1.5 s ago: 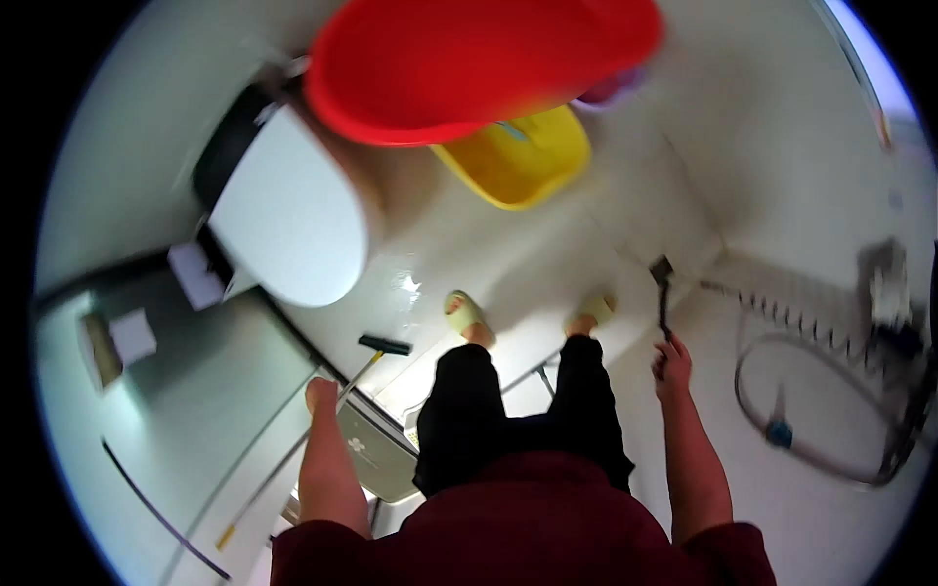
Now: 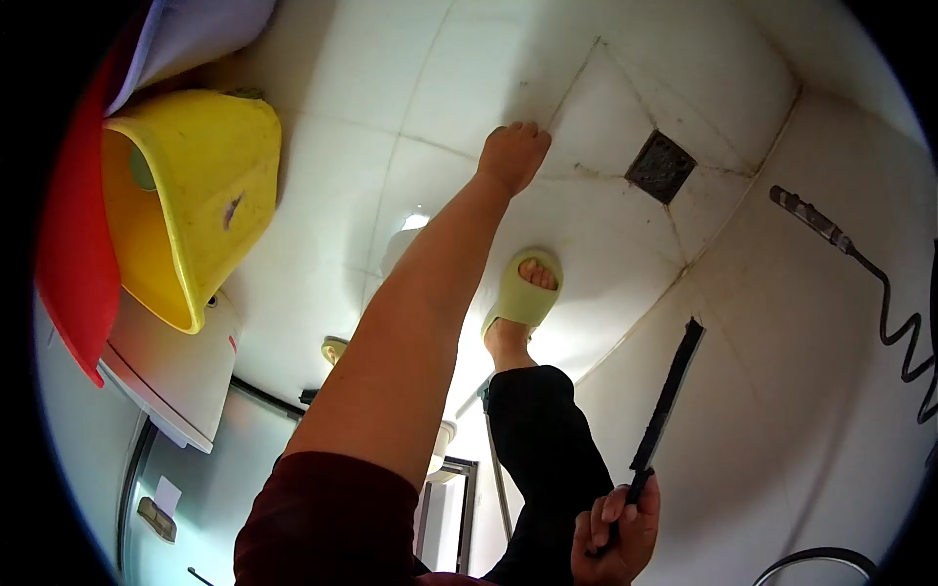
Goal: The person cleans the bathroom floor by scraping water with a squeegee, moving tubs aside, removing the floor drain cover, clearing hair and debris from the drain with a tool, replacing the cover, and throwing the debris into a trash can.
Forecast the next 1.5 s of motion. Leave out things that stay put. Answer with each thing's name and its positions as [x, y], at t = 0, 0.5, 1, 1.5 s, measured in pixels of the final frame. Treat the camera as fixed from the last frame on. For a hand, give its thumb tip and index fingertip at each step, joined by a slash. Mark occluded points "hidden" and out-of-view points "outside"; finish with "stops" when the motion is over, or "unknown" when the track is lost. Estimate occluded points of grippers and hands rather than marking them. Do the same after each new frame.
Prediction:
black long-handled cleaning tool: [663, 410] [600, 422] [354, 469] [273, 576]
left hand: [533, 148]/[536, 145] [506, 236]/[505, 233] [244, 499]/[247, 497] [209, 510]/[211, 513]
right hand: [630, 496]/[635, 462] [573, 508]/[591, 468] [391, 521]/[392, 498] outside

